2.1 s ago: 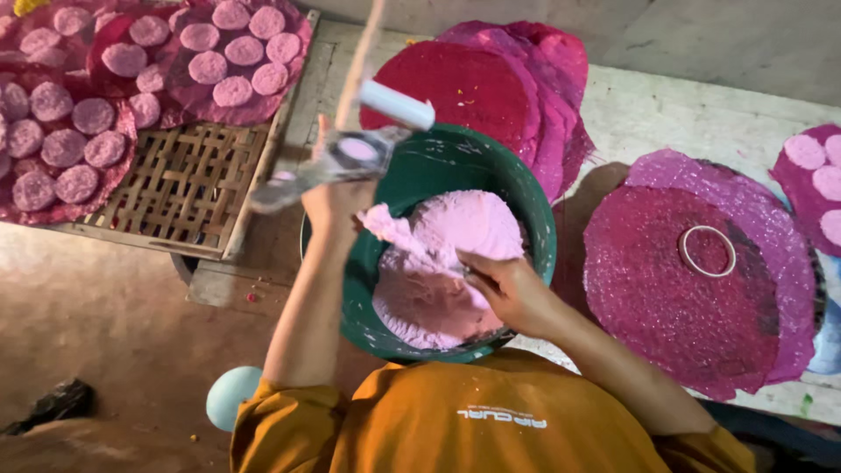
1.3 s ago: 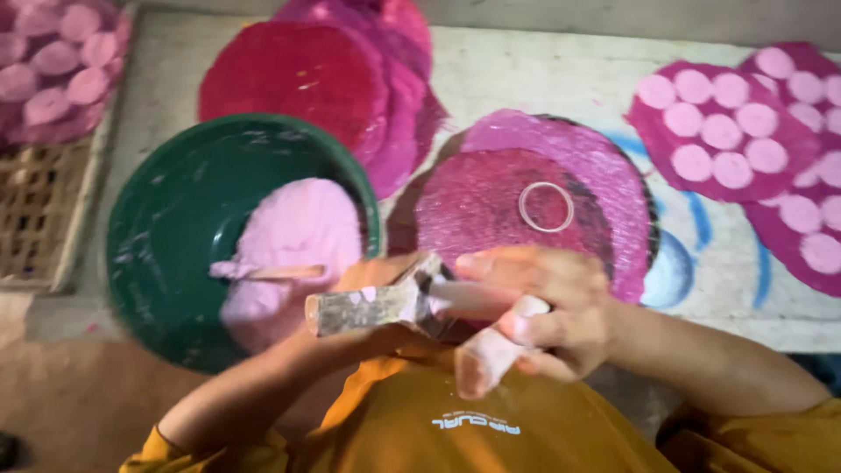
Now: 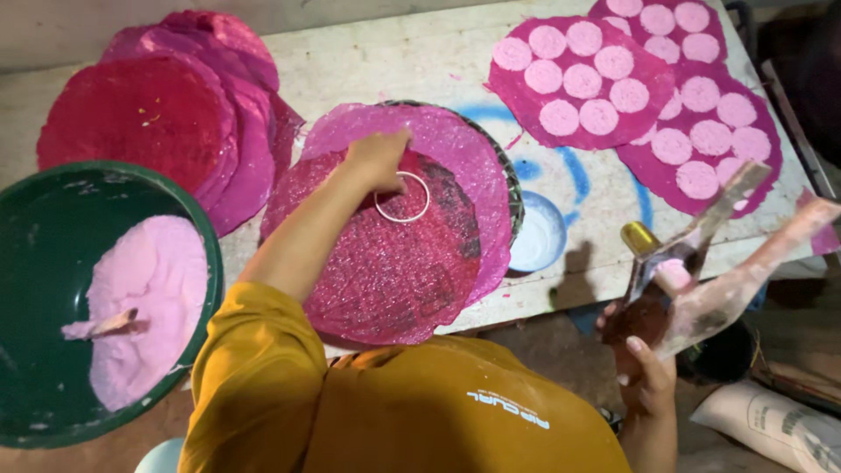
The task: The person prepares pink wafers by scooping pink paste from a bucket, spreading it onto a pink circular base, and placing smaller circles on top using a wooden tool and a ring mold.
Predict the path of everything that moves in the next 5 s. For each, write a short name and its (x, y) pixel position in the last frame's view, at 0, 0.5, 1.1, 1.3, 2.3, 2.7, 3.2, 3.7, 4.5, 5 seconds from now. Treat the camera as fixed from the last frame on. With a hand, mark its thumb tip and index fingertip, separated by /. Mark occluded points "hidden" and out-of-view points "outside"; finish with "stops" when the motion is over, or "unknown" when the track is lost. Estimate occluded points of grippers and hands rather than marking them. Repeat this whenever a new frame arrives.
wooden dough press with brass barrel: (683, 276) (683, 280) (634, 267) (618, 260) (383, 239) (350, 246) (349, 233) (367, 240) (380, 214) (451, 188)
white ring mold: (402, 196) (352, 45) (388, 292) (347, 249) (343, 279) (343, 279) (343, 279) (343, 279) (343, 279) (356, 274)
dark pink round mesh sheet: (374, 247) (381, 79) (392, 208) (398, 227) (323, 259) stops
left hand: (402, 190)/(402, 147) (320, 37)/(318, 24) (385, 270)/(384, 267) (342, 233)/(362, 242) (242, 204)/(257, 187) (211, 219)/(232, 213) (232, 191)/(249, 193) (239, 193)/(263, 194) (294, 211)/(316, 194) (340, 298)/(343, 261)
right hand: (630, 342)/(633, 297) (630, 344)/(636, 298) (587, 333)/(594, 285) (584, 331)/(582, 284) (466, 220)/(479, 264) (410, 241)/(444, 290) (408, 243)/(440, 268) (425, 238)/(452, 277) (433, 242)/(442, 249) (493, 248)/(454, 230)

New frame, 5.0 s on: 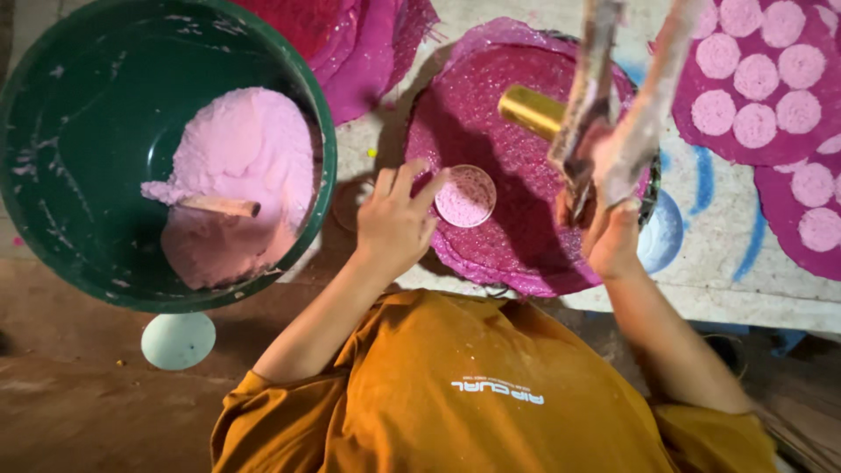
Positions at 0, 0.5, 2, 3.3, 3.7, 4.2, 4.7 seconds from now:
wooden dough press with brass barrel: (602, 131) (655, 200) (496, 129) (478, 113) (474, 96) (485, 85) (576, 96)
white ring mold: (465, 196) (461, 195) hidden (448, 152) stops
left hand: (428, 217)/(444, 179) (430, 233)/(450, 200) (366, 37)/(413, 48) (373, 44)/(403, 62) (366, 16)/(402, 40) (427, 96)/(434, 90) (425, 188)/(441, 160)
right hand: (640, 207)/(575, 179) (673, 268)/(614, 211) (551, 133)/(550, 192) (520, 124)/(540, 152) (517, 108)/(521, 122) (534, 109)/(538, 144) (609, 141)/(564, 172)

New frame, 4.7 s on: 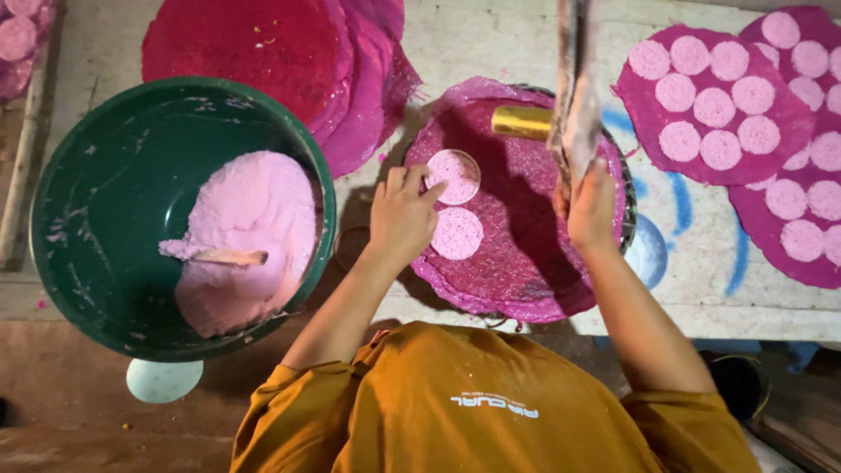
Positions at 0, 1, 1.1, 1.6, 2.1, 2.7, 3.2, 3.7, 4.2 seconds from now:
wooden dough press with brass barrel: (572, 121) (627, 220) (648, 229) outside (404, 468) (299, 281) (282, 274) (271, 271) (210, 269)
white ring mold: (452, 177) (479, 136) (485, 139) (477, 128) stops
left hand: (432, 212)/(446, 186) (519, 170)/(487, 91) (569, 164)/(531, 84) outside/(598, 446) (331, 425)/(355, 390) (274, 345)/(296, 317) (260, 328)/(259, 328) (259, 326)/(262, 315) (214, 322)/(214, 292)
right hand: (606, 162)/(566, 192) (640, 268)/(590, 304) (664, 271)/(610, 307) outside/(647, 427) outside (452, 177)/(467, 151) (502, 176)/(503, 161) (477, 172)/(475, 168) (238, 314)/(222, 304)

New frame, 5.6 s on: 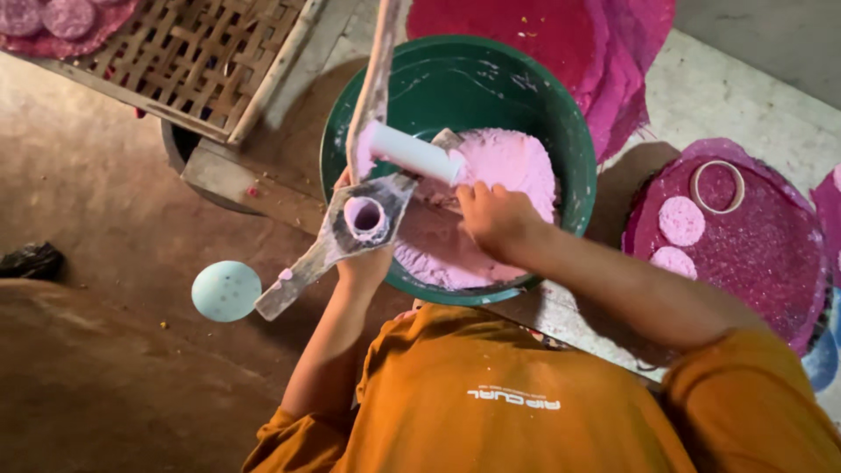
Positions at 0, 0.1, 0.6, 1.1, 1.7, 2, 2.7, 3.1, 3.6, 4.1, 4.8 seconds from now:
wooden dough press with brass barrel: (371, 191) (366, 194) (363, 194) (363, 184) (447, 202) (413, 198) (441, 198) (405, 194) (417, 203) (444, 216) (383, 157)
wooden scooping stick: (447, 204) (443, 198) (477, 185) (504, 255) (613, 198) (662, 221) (597, 222) (667, 203) (645, 228) (586, 232) (485, 240)
left hand: (398, 200)/(364, 167) (396, 198)/(366, 170) (393, 200)/(360, 164) (390, 193)/(359, 158) (476, 222)/(466, 183) (442, 223)/(429, 175) (468, 223)/(444, 160) (428, 211)/(413, 179) (406, 201)/(426, 192) (462, 232)/(472, 208) (417, 177)/(366, 118)
right hand: (468, 222)/(468, 195) (463, 224)/(463, 206) (511, 201)/(492, 188) (509, 265)/(475, 251) (518, 226)/(523, 221) (629, 251)/(607, 238) (514, 242)/(514, 230) (639, 224)/(627, 216) (605, 251)/(576, 237) (498, 249)/(502, 240) (518, 263)/(490, 230)

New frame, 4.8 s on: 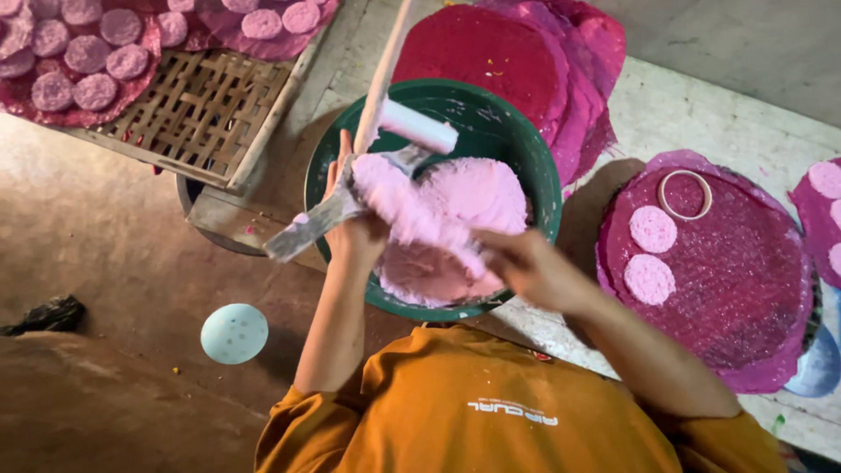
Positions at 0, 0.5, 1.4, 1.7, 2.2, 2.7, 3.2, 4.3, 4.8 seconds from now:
wooden dough press with brass barrel: (361, 171) (348, 136) (744, 357) (781, 301) outside outside outside (749, 211) (728, 207)
wooden scooping stick: (467, 247) (475, 260) (527, 217) stops
white ring mold: (685, 194) (685, 194) (685, 194) (685, 194) (685, 194) (691, 214) (724, 219) (713, 234) (713, 234)
dark pink round mesh sheet: (703, 269) (703, 269) (703, 269) (703, 269) (668, 244) (794, 259) stops
round tray lined with magenta sheets: (706, 271) (706, 271) (706, 271) (706, 271) (667, 245) (795, 255) stops
left hand: (393, 188)/(344, 137) (379, 149)/(356, 133) (720, 358)/(721, 350) (770, 337)/(758, 317) (605, 182)/(598, 165) (640, 263)/(655, 224) (689, 237)/(698, 202) (662, 145)/(679, 150) (656, 128)/(671, 137)
right hand: (495, 263)/(467, 234) (490, 268)/(477, 247) (832, 399)/outside outside outside outside outside/(816, 299) (814, 231)/(792, 269) (779, 235)/(762, 276)

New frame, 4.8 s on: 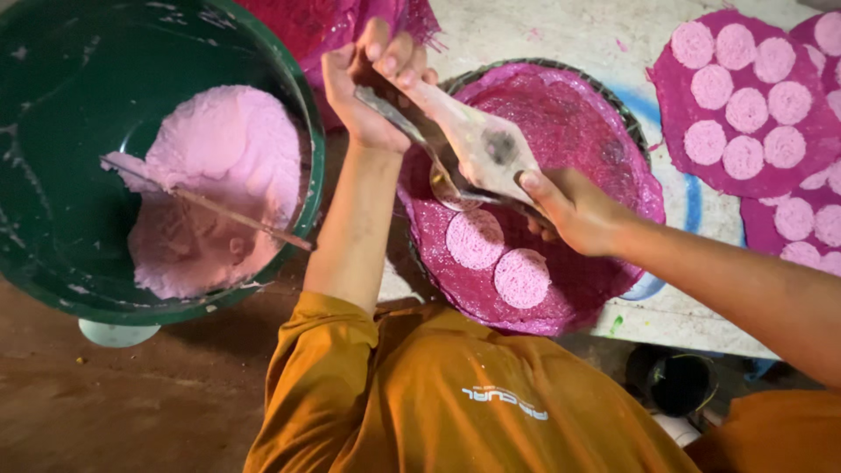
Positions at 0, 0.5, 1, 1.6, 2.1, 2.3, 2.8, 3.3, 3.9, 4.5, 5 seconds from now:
wooden dough press with brass barrel: (467, 147) (484, 136) (579, 124) (683, 158) (566, 150) (537, 112) (526, 116) (515, 103) (540, 92) (600, 83) (653, 170)
white ring mold: (457, 183) (457, 183) (474, 179) (517, 135) (505, 142) (505, 142) (505, 142) (505, 142) (505, 142) (505, 142) (491, 149)
left hand: (348, 50)/(369, 63) (367, 38)/(388, 50) (457, 188)/(476, 117) (501, 175)/(528, 83) (450, 18)/(546, 18) (424, 4)/(472, 28) (426, 39)/(455, 61) (413, 9)/(446, 39) outside/(482, 18) (487, 130)/(486, 88) (482, 184)/(503, 164)
right hand: (528, 174)/(532, 217) (542, 157)/(548, 202) (654, 196)/(590, 201) (736, 236)/(646, 204) (621, 168)/(586, 216) (597, 123)/(593, 175) (579, 129)/(590, 168) (559, 124)/(556, 145) (583, 113)/(585, 142) (633, 128)/(603, 162) (664, 233)/(600, 231)

